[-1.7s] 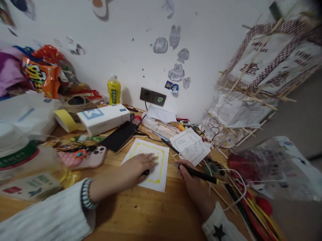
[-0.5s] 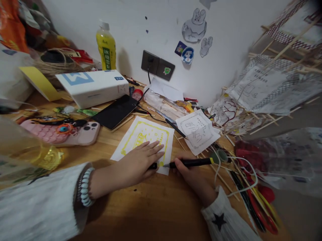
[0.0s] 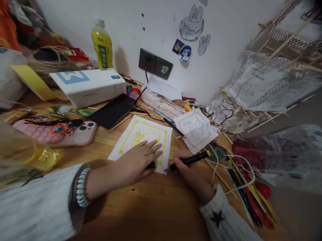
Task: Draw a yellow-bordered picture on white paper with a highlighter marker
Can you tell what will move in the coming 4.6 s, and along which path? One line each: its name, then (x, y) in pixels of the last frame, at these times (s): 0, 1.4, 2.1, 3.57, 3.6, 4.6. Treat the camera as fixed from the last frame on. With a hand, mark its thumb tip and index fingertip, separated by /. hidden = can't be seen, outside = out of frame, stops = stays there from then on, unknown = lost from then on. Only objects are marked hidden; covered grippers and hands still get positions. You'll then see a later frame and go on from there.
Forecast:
black highlighter marker with yellow end: (189, 161) (189, 158) (189, 156) stops
right hand: (172, 158)/(173, 167) (174, 156)/(174, 164) (173, 153)/(174, 162) (177, 153)/(175, 161) stops

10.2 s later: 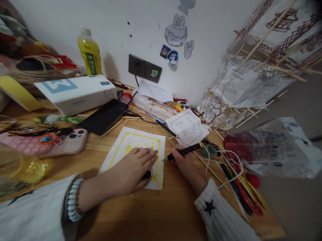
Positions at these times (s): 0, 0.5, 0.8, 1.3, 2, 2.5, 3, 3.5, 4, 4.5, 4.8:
white paper with yellow drawing: (135, 155) (133, 159) (133, 159) (133, 158) (133, 158) (132, 160) (133, 160) (132, 160) (131, 163) stops
left hand: (147, 176)/(158, 158) (145, 179)/(158, 163) (145, 179)/(158, 162) (145, 179)/(158, 162) (145, 179)/(157, 162) (146, 180)/(158, 165) (147, 178)/(158, 163) stops

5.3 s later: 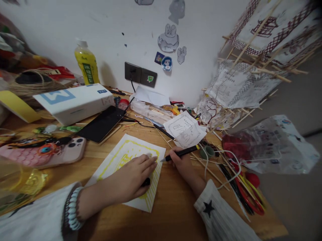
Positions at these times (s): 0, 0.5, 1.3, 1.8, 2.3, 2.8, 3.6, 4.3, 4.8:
white paper with yellow drawing: (130, 169) (128, 170) (128, 170) (127, 172) (127, 172) (129, 179) (132, 192) stops
black highlighter marker with yellow end: (181, 153) (181, 154) (182, 153) (180, 154) (182, 153) (186, 157) (179, 163) (185, 158) (180, 163)
black marker cap: (146, 182) (146, 183) (146, 183) (146, 183) (146, 183) (143, 186) (146, 197) stops
left hand: (143, 183)/(157, 166) (144, 184)/(156, 170) (143, 184)/(156, 169) (144, 184)/(158, 168) (144, 185)/(156, 168) (142, 189)/(155, 169) (150, 204)/(156, 173) stops
right hand: (169, 152)/(169, 158) (168, 151)/(168, 157) (170, 151)/(171, 159) (167, 151)/(168, 158) (170, 152)/(171, 160) (174, 150)/(173, 146) (165, 161)/(163, 166) (171, 154)/(170, 162) (165, 161)/(166, 169)

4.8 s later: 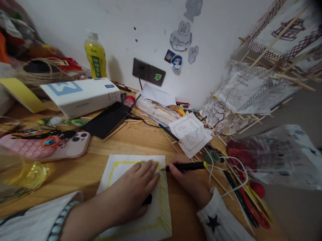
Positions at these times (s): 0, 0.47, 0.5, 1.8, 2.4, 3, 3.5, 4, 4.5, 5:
white paper with yellow drawing: (134, 193) (134, 193) (134, 193) (134, 192) (134, 191) (135, 190) (134, 190) (135, 183) stops
black highlighter marker with yellow end: (185, 167) (190, 161) (191, 162) (187, 166) (187, 165) (186, 168) (188, 166) (190, 167) (187, 169) (189, 165)
left hand: (151, 206)/(159, 176) (150, 207)/(159, 176) (150, 207)/(159, 176) (152, 202)/(159, 176) (152, 201)/(159, 176) (151, 209)/(159, 176) (150, 209)/(159, 177) (151, 197)/(159, 174) (152, 213)/(161, 179) (151, 213)/(160, 180)
right hand: (170, 163)/(170, 172) (176, 157)/(176, 165) (176, 158)/(176, 166) (172, 163)/(173, 172) (173, 162)/(174, 168) (172, 167)/(173, 174) (172, 164)/(173, 172) (175, 163)/(176, 171) (171, 167)/(171, 177) (175, 162)/(175, 169)

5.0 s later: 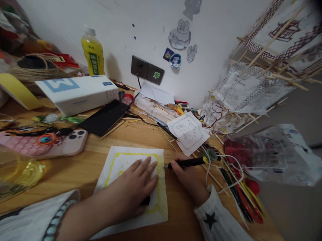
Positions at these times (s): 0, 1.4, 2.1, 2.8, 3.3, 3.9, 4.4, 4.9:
white paper with yellow drawing: (132, 183) (135, 177) (135, 175) (134, 174) (135, 174) (133, 171) stops
right hand: (172, 160)/(173, 167) (175, 157)/(176, 165) (173, 160)/(173, 166) (169, 165)/(168, 174) (175, 158)/(175, 165) (169, 165)/(168, 173) (171, 162)/(169, 168) (171, 165)/(171, 173)

